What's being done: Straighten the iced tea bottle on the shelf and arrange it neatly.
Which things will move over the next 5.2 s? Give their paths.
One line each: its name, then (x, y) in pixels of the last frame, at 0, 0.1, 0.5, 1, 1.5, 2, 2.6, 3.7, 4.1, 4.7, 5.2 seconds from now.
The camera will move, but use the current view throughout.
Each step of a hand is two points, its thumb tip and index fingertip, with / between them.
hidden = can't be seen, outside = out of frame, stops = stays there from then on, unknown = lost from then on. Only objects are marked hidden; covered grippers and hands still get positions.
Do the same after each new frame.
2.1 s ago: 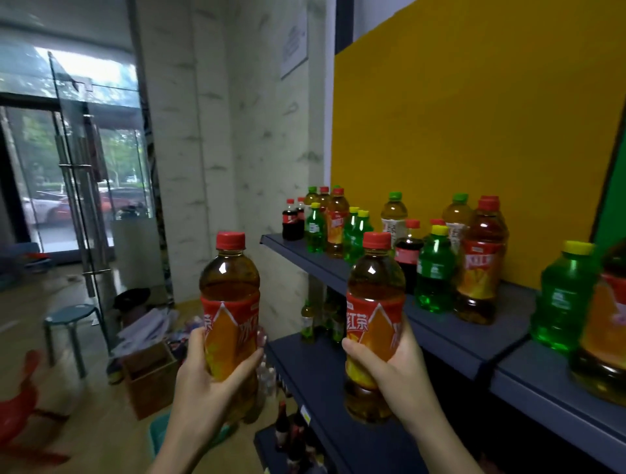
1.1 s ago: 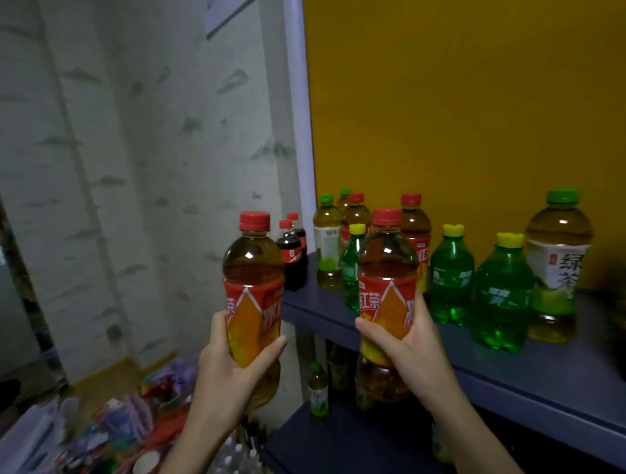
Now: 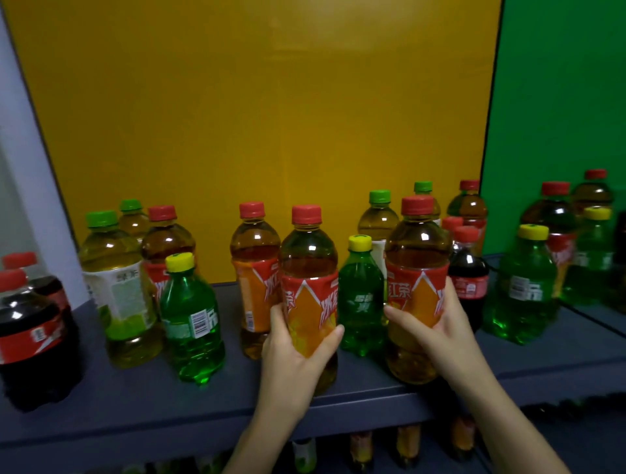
iced tea bottle with red cap: (309, 293) (306, 293) (313, 281) (318, 276) (305, 279) stops
iced tea bottle with red cap: (418, 288) (416, 286) (411, 272) stops
small green soda bottle: (361, 296) (361, 296) (361, 296) (361, 296) (361, 296) (361, 296) (364, 291) (447, 296) outside outside outside
small green soda bottle: (523, 283) (523, 283) (523, 283) (523, 283) (523, 283) (523, 283) (511, 287) (615, 312) outside outside outside
left hand: (347, 331)/(310, 294) (345, 327)/(306, 291) (347, 319)/(298, 284) (346, 308)/(296, 279) (339, 325)/(307, 289) (426, 306)/(417, 294) (390, 317)/(348, 282) (528, 338)/(432, 287) outside outside outside
right hand: (386, 314)/(407, 269) (385, 311)/(410, 270) (385, 299)/(417, 260) (387, 295)/(423, 261) (416, 316)/(431, 278) (530, 285)/(550, 254) (486, 319)/(509, 273) (584, 338)/(601, 298) outside outside outside

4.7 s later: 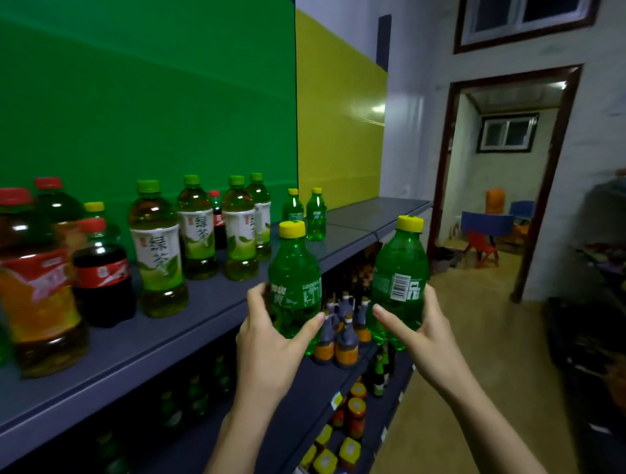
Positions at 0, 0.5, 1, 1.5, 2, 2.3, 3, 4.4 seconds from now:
small green soda bottle: (294, 288) (317, 231) (300, 226) (297, 224) (297, 225) (297, 225) (297, 225) hidden
small green soda bottle: (400, 282) (368, 227) (328, 221) (317, 220) (320, 218) (320, 218) hidden hidden
green tea bottle with white label: (240, 228) (240, 228) (240, 228) (240, 228) (240, 228) (235, 228) (236, 245) hidden
left hand: (323, 315)/(282, 283) (336, 244)/(306, 227) (317, 233)/(291, 222) (315, 232)/(291, 221) (265, 233)/(233, 223) (258, 234)/(224, 229) (258, 251)/(232, 246) unknown
right hand: (376, 310)/(395, 266) (355, 240)/(367, 219) (321, 233)/(327, 217) (315, 234)/(322, 216) (279, 224)/(280, 199) (251, 238)/(253, 218) (261, 253)/(256, 223) unknown

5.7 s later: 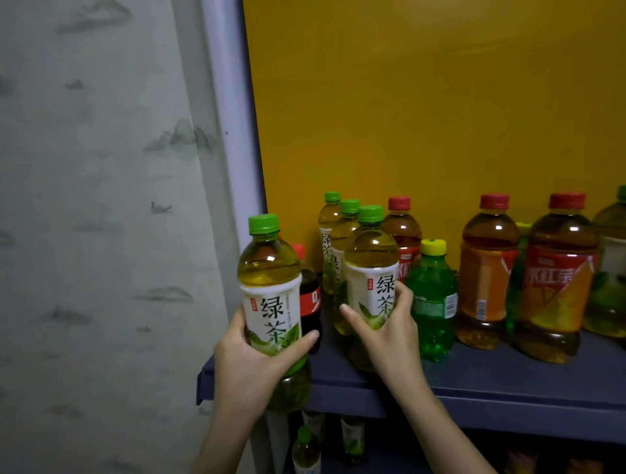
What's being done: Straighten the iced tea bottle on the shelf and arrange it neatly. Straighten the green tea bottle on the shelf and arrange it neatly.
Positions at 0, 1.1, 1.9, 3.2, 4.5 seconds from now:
green tea bottle with white label: (273, 311) (261, 283) stops
small cola bottle with red cap: hidden hidden (231, 291) outside outside
small cola bottle with red cap: (306, 298) (305, 297) (304, 312) hidden hidden
left hand: (318, 342)/(282, 313) (235, 272)/(250, 272) (234, 316)/(228, 286) unknown
right hand: (340, 309)/(379, 277) (282, 313)/(317, 275) (281, 333)/(320, 301) unknown

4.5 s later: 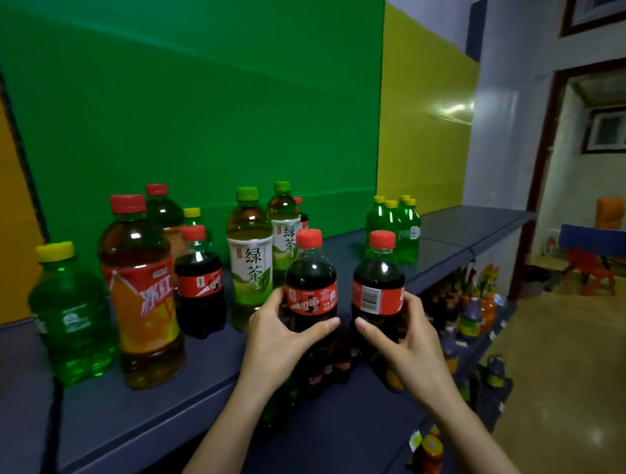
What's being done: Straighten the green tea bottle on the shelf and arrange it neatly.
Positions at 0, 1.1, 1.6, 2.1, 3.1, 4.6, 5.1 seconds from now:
small cola bottle with red cap: (311, 293) (298, 266) (298, 266) (298, 266) (298, 266) hidden hidden
small cola bottle with red cap: (379, 293) (347, 244) (347, 244) (347, 244) hidden hidden hidden
green tea bottle with white label: (250, 259) (250, 259) (252, 261) (260, 241) outside hidden hidden
green tea bottle with white label: (284, 233) (284, 233) (283, 228) (284, 209) (182, 327) hidden hidden
left hand: (340, 323)/(312, 285) (320, 255)/(302, 257) (282, 268)/(247, 246) (294, 248)/(258, 230) outside unknown
right hand: (358, 324)/(380, 287) (357, 207)/(353, 190) (289, 219)/(279, 207) (286, 201)/(276, 183) (188, 297)/(136, 221) unknown

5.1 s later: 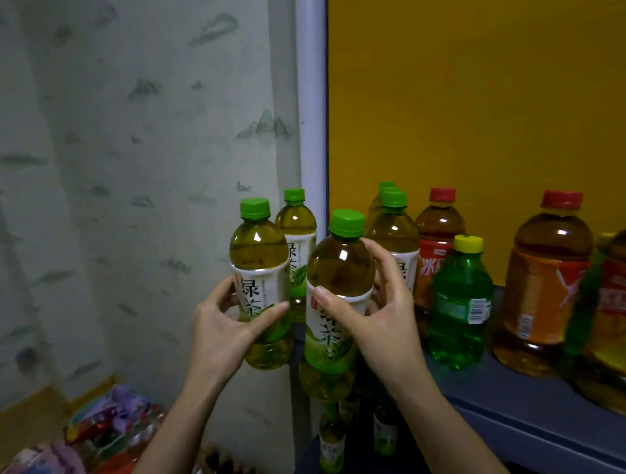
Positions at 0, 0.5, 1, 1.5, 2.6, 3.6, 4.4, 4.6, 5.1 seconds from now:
green tea bottle with white label: (261, 284) (265, 260) (297, 250) (304, 247) (304, 247) (304, 247) hidden hidden hidden
green tea bottle with white label: (338, 305) (308, 266) (324, 261) (333, 258) (333, 258) (333, 258) hidden hidden hidden
small green soda bottle: (461, 302) (461, 302) (461, 302) (461, 302) (465, 300) (474, 305) outside hidden hidden
small green soda bottle: (588, 293) (588, 293) (588, 293) (588, 293) hidden outside hidden hidden hidden
left hand: (291, 314)/(268, 275) (283, 282)/(268, 253) (307, 268)/(304, 246) (311, 265)/(306, 240) (486, 335)/(441, 284) (505, 349)/(476, 298) unknown
right hand: (317, 301)/(347, 242) (290, 244)/(329, 212) (303, 295)/(338, 266) (319, 307)/(344, 273) outside outside unknown

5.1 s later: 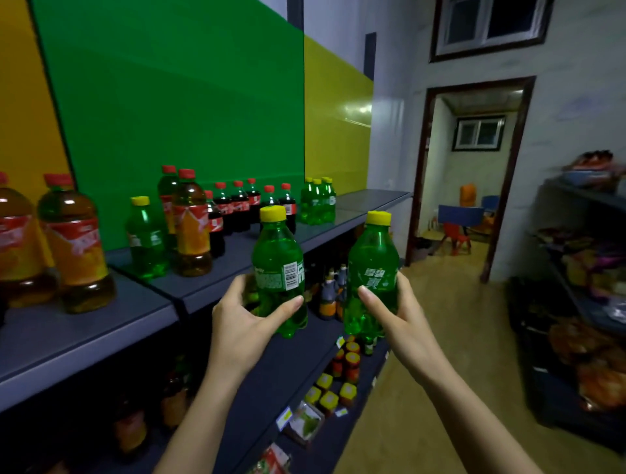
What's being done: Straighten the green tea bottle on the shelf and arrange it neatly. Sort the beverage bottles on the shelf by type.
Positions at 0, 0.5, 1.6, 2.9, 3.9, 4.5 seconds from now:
small green soda bottle: (280, 272) (347, 228) (328, 199) (325, 198) hidden hidden
small green soda bottle: (373, 276) (401, 231) (351, 193) (337, 195) hidden hidden
left hand: (301, 302)/(278, 275) (363, 244)/(342, 231) (344, 203)/(323, 201) (327, 206)/(315, 201) (219, 227)/(179, 215) (220, 226)/(186, 219)
right hand: (363, 289)/(369, 259) (396, 236)/(400, 222) (352, 196)/(348, 189) (342, 202)/(341, 192) (214, 185)/(205, 178) (169, 203)/(166, 185)

